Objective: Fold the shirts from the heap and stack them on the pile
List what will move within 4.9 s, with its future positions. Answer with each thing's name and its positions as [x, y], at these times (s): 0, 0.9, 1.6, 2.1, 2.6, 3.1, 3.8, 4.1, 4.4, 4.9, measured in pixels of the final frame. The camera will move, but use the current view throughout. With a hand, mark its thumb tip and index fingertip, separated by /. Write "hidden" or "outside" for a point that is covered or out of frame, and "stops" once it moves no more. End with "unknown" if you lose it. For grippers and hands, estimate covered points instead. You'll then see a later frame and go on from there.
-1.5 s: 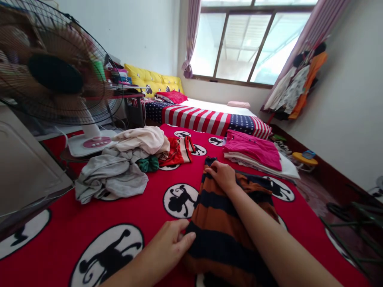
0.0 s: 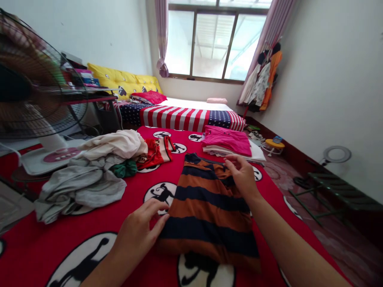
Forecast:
right hand: [226, 159]/[225, 157] [244, 190]/[246, 192] [233, 199]/[234, 198] [256, 192]/[253, 193] [246, 194]/[251, 199] [246, 181]/[247, 181] [241, 173]/[238, 173] [230, 187]/[228, 179] [223, 206]/[217, 205] [231, 205]/[217, 195]

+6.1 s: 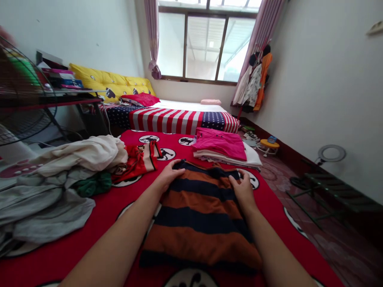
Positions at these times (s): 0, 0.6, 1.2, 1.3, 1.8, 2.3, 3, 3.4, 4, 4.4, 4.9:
orange and navy striped shirt: [202, 212] [200, 210] [205, 211] [206, 212] [200, 251] [201, 241] [197, 242] [198, 248] [199, 249] [199, 237] [163, 222]
left hand: [189, 170]/[184, 162] [181, 171]/[179, 164] [158, 253]/[175, 250] [154, 262]/[172, 266] [181, 209]/[181, 200] [182, 182]/[181, 178] [175, 176]/[172, 167] [196, 189]/[195, 185] outside/[183, 225] [154, 256]/[163, 239] [123, 210]/[138, 199]
right hand: [230, 176]/[236, 170] [239, 178]/[240, 172] [251, 262]/[238, 251] [260, 271]/[246, 266] [258, 218]/[258, 210] [240, 197]/[244, 195] [236, 186]/[235, 181] [223, 186]/[221, 181] [234, 280]/[222, 237] outside/[175, 274] [166, 172]/[155, 167]

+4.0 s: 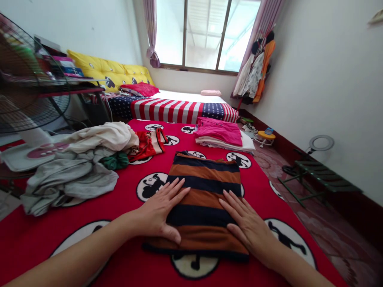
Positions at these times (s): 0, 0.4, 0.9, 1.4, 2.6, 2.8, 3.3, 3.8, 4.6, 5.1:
orange and navy striped shirt: [202, 203] [202, 196] [183, 167] [199, 184] [209, 199] [209, 197] [212, 198] [207, 193] [207, 193] [207, 196]
left hand: [180, 242]/[190, 188] [171, 203]/[175, 196] [146, 174]/[154, 171] [140, 170]/[149, 169] [183, 240]/[185, 249] [178, 245]/[180, 252] [196, 237]/[201, 234] [251, 238]/[246, 211] [245, 235]/[246, 203] [245, 189]/[245, 179]
right hand: [227, 220]/[219, 195] [199, 241]/[185, 217] [180, 141]/[172, 139] [234, 154]/[232, 156] [262, 191]/[261, 197] [257, 199]/[260, 204] [246, 181]/[247, 185] [237, 162]/[241, 163] [244, 168]/[245, 169] [260, 216]/[259, 215]

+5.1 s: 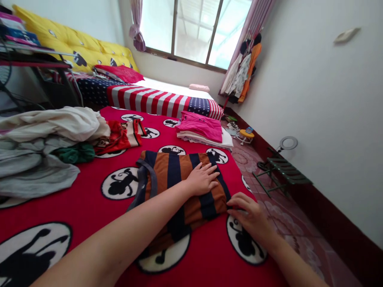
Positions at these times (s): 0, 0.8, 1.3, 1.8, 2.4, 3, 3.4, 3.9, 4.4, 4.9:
left hand: [219, 183]/[220, 174] [219, 184]/[220, 175] [220, 185]/[220, 175] [210, 177]/[214, 169] [171, 165]/[165, 154] unknown
right hand: [230, 208]/[229, 207] [229, 213]/[229, 218] [200, 221]/[195, 224] [202, 173]/[199, 168] [190, 168]/[197, 157] [208, 167]/[214, 159] [208, 167]/[214, 159] [208, 167]/[213, 159] [208, 167]/[213, 159] [216, 164]/[220, 162]

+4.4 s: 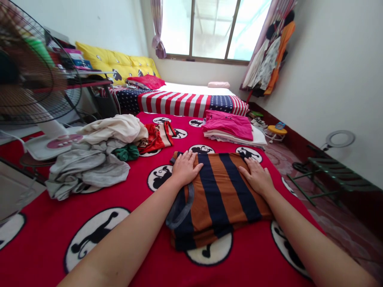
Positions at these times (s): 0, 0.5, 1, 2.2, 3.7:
orange and navy striped shirt: [215, 195] [217, 194] [218, 194] [210, 182] [228, 123]
left hand: [202, 164]/[196, 154] [181, 157]/[172, 168] [200, 175]/[194, 161] [179, 193]/[180, 164] [172, 144]/[173, 145]
right hand: [240, 167]/[245, 158] [250, 163]/[253, 162] [241, 172]/[247, 166] [241, 187]/[232, 168] [245, 113]/[243, 110]

